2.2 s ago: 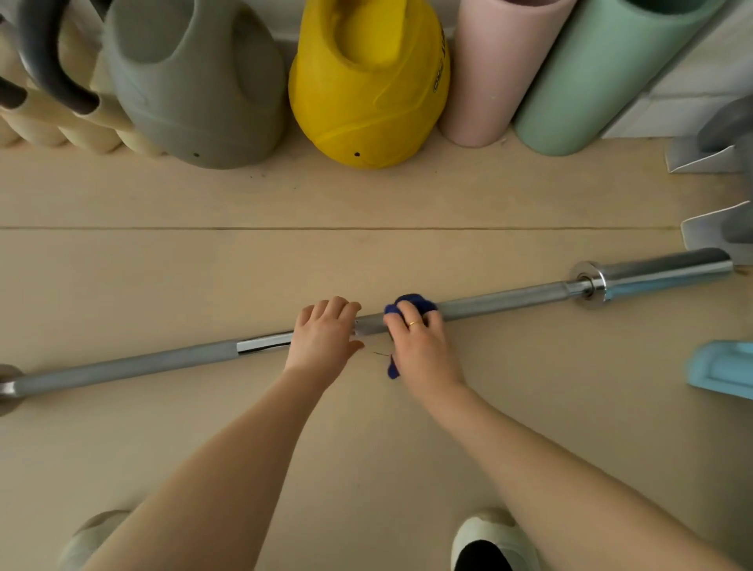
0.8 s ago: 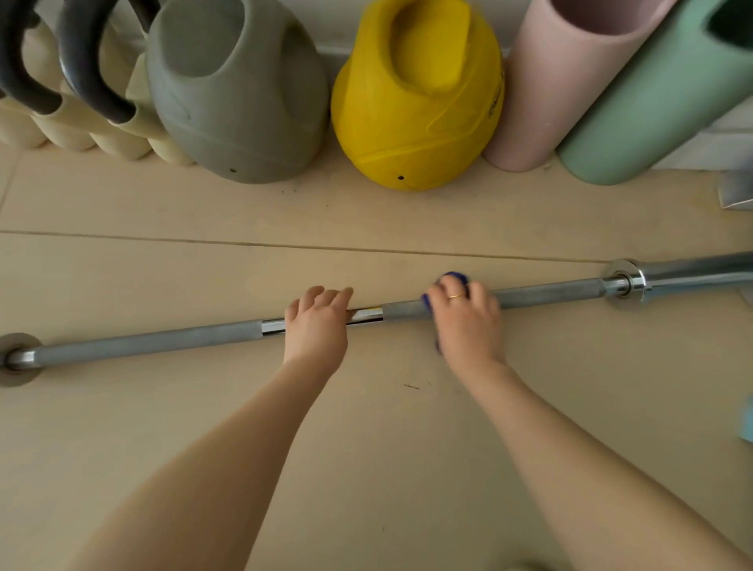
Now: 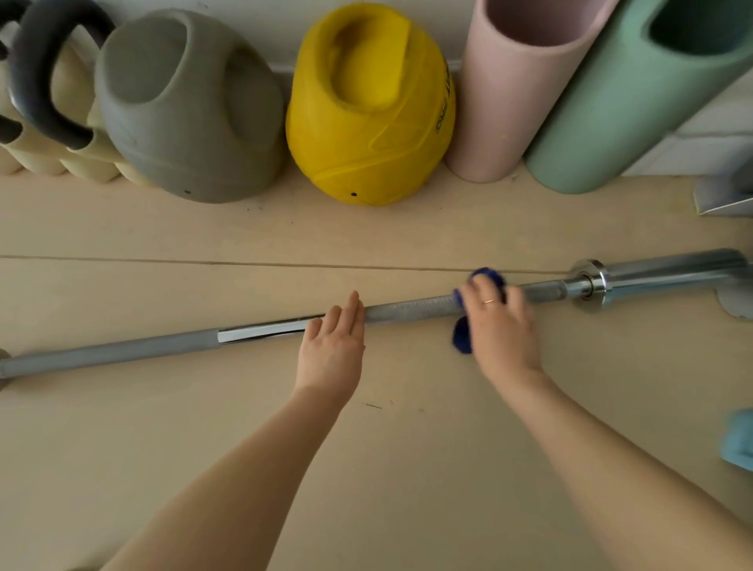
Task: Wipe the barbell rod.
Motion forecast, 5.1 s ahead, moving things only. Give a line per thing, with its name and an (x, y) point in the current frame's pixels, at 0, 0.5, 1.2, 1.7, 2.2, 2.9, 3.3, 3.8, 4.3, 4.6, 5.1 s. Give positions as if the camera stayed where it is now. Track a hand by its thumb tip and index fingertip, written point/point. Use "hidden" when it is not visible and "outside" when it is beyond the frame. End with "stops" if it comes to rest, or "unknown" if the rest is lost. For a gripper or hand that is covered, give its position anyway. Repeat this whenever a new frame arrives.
dark blue towel: (473, 301) (525, 285) (376, 305) (434, 303) (379, 302) (391, 277) (393, 280) (475, 261) (498, 268) (487, 302) (472, 290)
steel barbell rod: (282, 327) (283, 325) (279, 325) (279, 323) (277, 318) (276, 297) stops
left hand: (358, 351)/(354, 303) (351, 331)/(353, 281) (332, 318)/(336, 281) (337, 319)/(346, 294) (322, 347)/(335, 326) (320, 287)/(340, 266) (317, 290)/(338, 263) (389, 321)/(391, 293) (374, 319)/(386, 297) (372, 307)/(390, 283) (359, 291)/(390, 266)
right hand: (478, 307)/(474, 293) (527, 301)/(523, 280) (352, 362)/(348, 328) (443, 327)/(433, 286) (378, 346)/(370, 303) (392, 303)/(386, 273) (402, 323)/(388, 287) (467, 301)/(464, 269) (499, 285)/(494, 251) (509, 292)/(517, 285) (498, 281)/(498, 285)

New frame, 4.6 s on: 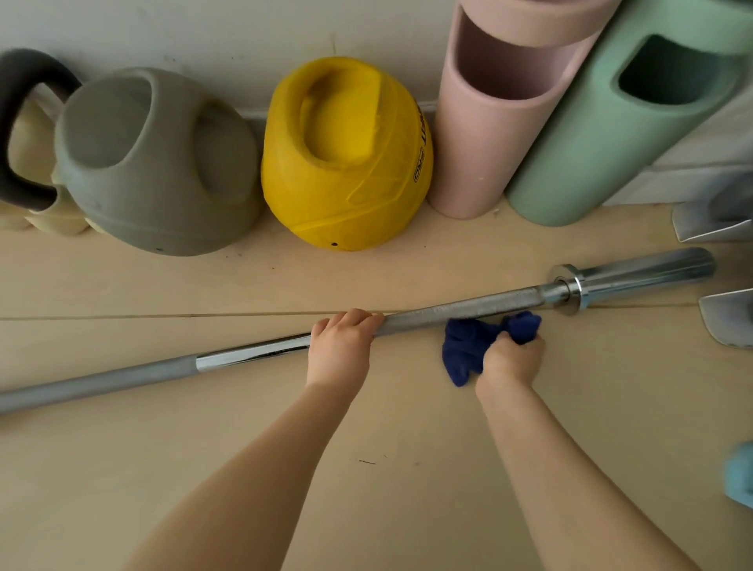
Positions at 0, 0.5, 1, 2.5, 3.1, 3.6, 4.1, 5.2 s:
dark blue towel: (478, 343) (461, 330) (454, 326) (385, 327) (352, 332) (386, 353) (366, 377) (441, 369)
steel barbell rod: (264, 350) (259, 348) (258, 347) (240, 347) (248, 352) (249, 392) (255, 415) (258, 416)
left hand: (359, 355)/(377, 330) (346, 340)/(376, 312) (346, 336)/(377, 308) (291, 334)/(316, 314) (289, 347)/(315, 323) (331, 372)/(327, 346) (334, 390)/(332, 372) (325, 394)/(333, 374)
right hand: (499, 333)/(507, 323) (487, 321)/(488, 323) (470, 325)/(467, 317) (385, 354)/(393, 318) (359, 339)/(349, 311) (401, 371)/(388, 346) (367, 438)/(363, 397) (441, 370)/(438, 345)

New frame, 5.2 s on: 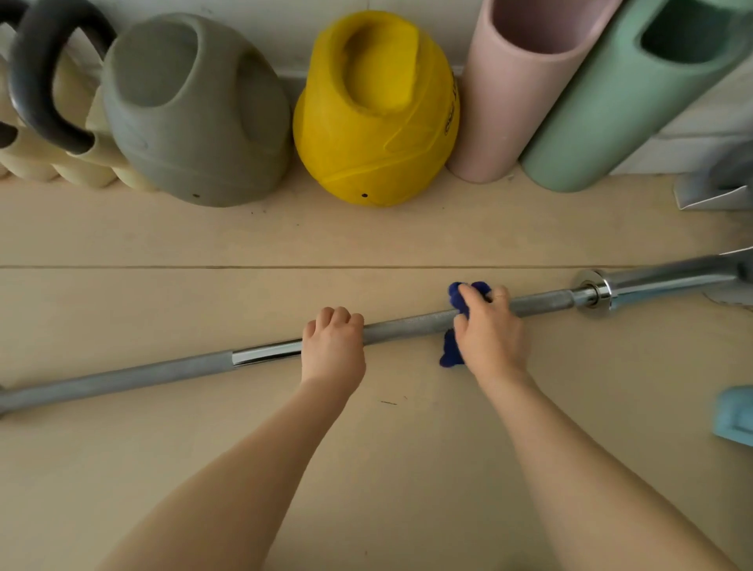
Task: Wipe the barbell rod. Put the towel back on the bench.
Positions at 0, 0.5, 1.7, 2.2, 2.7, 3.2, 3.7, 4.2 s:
dark blue towel: (461, 316) (500, 306) (454, 330) (411, 360) (459, 339) (458, 342) (564, 350) (536, 382)
steel barbell rod: (296, 347) (308, 342) (304, 378) (298, 379) (294, 371) (282, 384) stops
left hand: (352, 337)/(357, 321) (413, 315)/(425, 290) (379, 372)/(385, 327) (331, 404)/(328, 383) (338, 354)/(335, 345) (383, 281)/(394, 259) (443, 344)/(428, 321) (485, 298)/(450, 341)
right hand: (461, 315)/(458, 295) (501, 307)/(498, 289) (428, 371)/(425, 358) (410, 386)/(396, 359) (469, 343)/(470, 308) (467, 310)/(470, 295) (587, 317)/(560, 203) (638, 244)/(584, 248)

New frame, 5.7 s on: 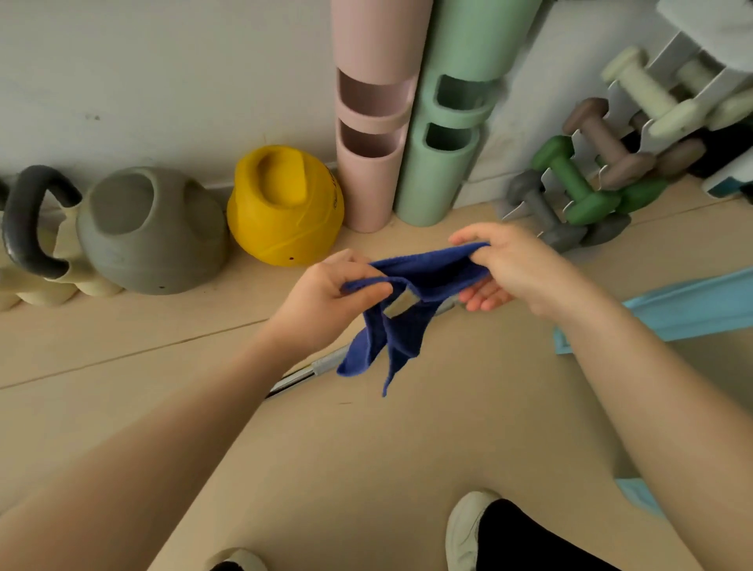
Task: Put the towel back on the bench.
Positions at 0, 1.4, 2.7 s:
dark blue towel: (406, 294) hidden outside

